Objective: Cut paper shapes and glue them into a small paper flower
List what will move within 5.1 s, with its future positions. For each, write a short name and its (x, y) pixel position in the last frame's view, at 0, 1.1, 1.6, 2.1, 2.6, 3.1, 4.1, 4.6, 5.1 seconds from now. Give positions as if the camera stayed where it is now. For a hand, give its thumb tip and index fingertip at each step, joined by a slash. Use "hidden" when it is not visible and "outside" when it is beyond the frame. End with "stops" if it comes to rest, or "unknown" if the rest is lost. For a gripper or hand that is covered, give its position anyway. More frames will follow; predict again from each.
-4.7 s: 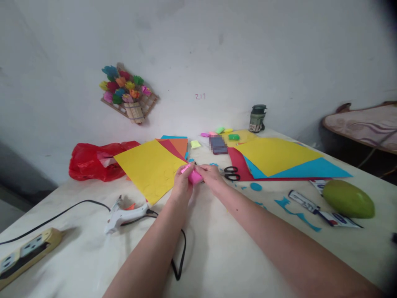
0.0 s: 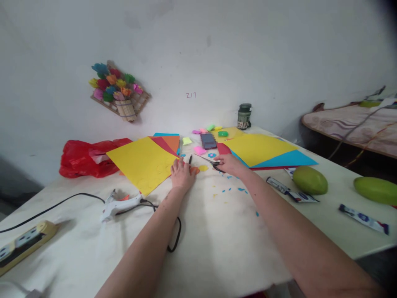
black-handled scissors: hidden (216, 166) (216, 166) (216, 167) (204, 163) (204, 163) (204, 163) (204, 163) hidden
orange paper circle: (195, 170) (188, 168) (183, 164) (176, 161) (177, 161) (183, 163) (189, 167) (193, 166) (193, 166)
left hand: (195, 170)/(191, 169) (188, 165)/(185, 168) (183, 163)/(182, 162) (177, 161)/(174, 161) (177, 161)/(176, 161) (183, 163)/(183, 163) (190, 166)/(188, 167) (194, 166)/(194, 166) (197, 165)/(194, 169)

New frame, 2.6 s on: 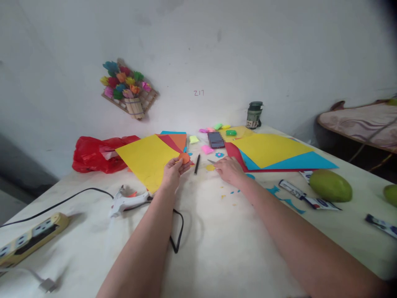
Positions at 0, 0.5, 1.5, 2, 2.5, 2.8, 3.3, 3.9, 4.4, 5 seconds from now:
orange paper circle: (184, 159) (190, 161) (197, 166) (201, 165) (200, 165) (200, 165) hidden hidden hidden hidden
left hand: (184, 159)/(184, 159) (191, 162)/(190, 161) (197, 164)/(195, 165) (202, 165)/(201, 165) (204, 164)/(201, 168) (204, 164)/(201, 167) (204, 163)/(203, 167) (206, 170)/(205, 169) stops
right hand: (217, 169)/(214, 167) (214, 171)/(211, 171) (214, 170)/(218, 172) (209, 168)/(212, 168) stops

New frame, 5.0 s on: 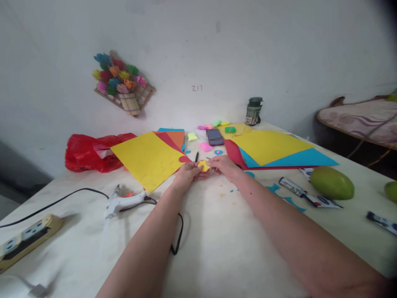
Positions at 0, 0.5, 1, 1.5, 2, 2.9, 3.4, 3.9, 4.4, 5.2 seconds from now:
black-handled scissors: (231, 167) (231, 167) (231, 167) (231, 167) (231, 167) (231, 167) (231, 167) (231, 167) (224, 165) (217, 152)
yellow paper flower cutout: (203, 166) (203, 166) (203, 166) (204, 167) (203, 167) (200, 163) (200, 161) (200, 160) (195, 160) (191, 156)
left hand: (205, 167)/(204, 168) (205, 167)/(204, 168) (205, 166)/(202, 169) (204, 165)/(202, 168) (205, 164)/(201, 168) (202, 163)/(199, 167) (202, 160)/(200, 165) (203, 161)/(201, 164) (197, 160)/(198, 161) (194, 155)/(194, 158)
right hand: (206, 163)/(208, 166) (205, 164)/(208, 166) (205, 165)/(208, 167) (207, 160)/(209, 164) (205, 163)/(208, 166) (203, 161)/(205, 164) (203, 160)/(204, 162) (203, 160)/(204, 161) (229, 166)/(229, 163) (216, 158)/(216, 156)

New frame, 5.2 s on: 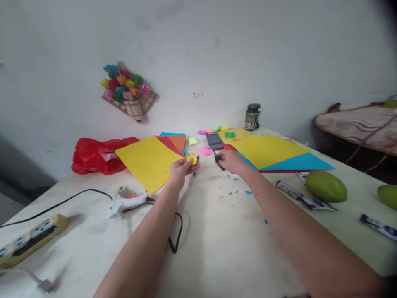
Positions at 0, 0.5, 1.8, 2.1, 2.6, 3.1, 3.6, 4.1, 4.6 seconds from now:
black-handled scissors: (216, 156) (206, 167) (208, 174) (208, 175) (208, 175) (207, 175) (207, 175) (207, 175) (215, 167)
yellow paper flower cutout: (192, 159) (190, 166) (192, 168) (192, 168) (192, 168) (192, 169) (192, 169) (192, 168) (188, 167)
left hand: (194, 158)/(195, 161) (190, 167)/(193, 167) (193, 169)/(195, 169) (193, 169)/(196, 168) (193, 169)/(195, 169) (193, 169)/(194, 170) (193, 169)/(194, 170) (193, 169)/(194, 170) (190, 167)/(191, 169)
right hand: (215, 161)/(215, 159) (205, 171)/(207, 175) (206, 178)/(210, 181) (206, 179)/(209, 181) (206, 179)/(209, 181) (206, 180)/(209, 182) (206, 179)/(208, 182) (205, 179)/(208, 181) (212, 173)/(217, 170)

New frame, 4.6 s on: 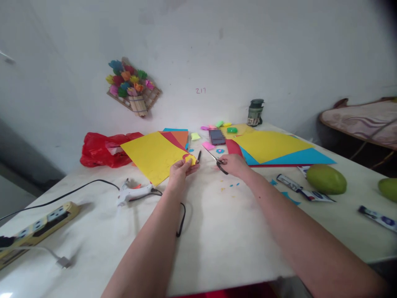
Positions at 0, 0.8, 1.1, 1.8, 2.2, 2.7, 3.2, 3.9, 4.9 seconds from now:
black-handled scissors: (217, 161) hidden hidden (231, 167) stops
yellow paper flower cutout: (190, 160) (189, 159) (188, 160) (198, 165) (200, 167) (202, 171) (203, 175) stops
black pen: (199, 156) (199, 156) (195, 163) (211, 144) (206, 153) (205, 156) (223, 153) (212, 164) (212, 164)
left hand: (192, 160)/(193, 162) (190, 159)/(192, 161) (189, 160)/(190, 163) (199, 165)/(199, 171) (201, 167)/(199, 174) (198, 168)/(197, 171) (201, 173)/(199, 177) (199, 174)/(199, 174) (201, 173)/(197, 169)
right hand: (214, 166)/(218, 164) (205, 159)/(202, 156) (198, 162)/(197, 164) (206, 150)/(207, 152) (201, 165)/(205, 164) (202, 167)/(205, 167) (215, 147)/(210, 155) (207, 168)/(202, 162) (206, 164)/(203, 160)

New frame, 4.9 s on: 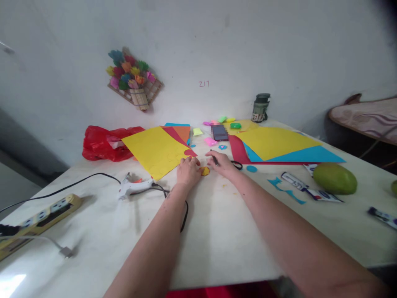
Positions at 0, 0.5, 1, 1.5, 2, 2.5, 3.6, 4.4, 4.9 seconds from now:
right hand: (208, 160)/(204, 156) (206, 163)/(204, 161) (206, 164)/(202, 164) (206, 163)/(203, 163) (210, 165)/(204, 163) (210, 166)/(204, 163) (209, 170)/(202, 163) stops

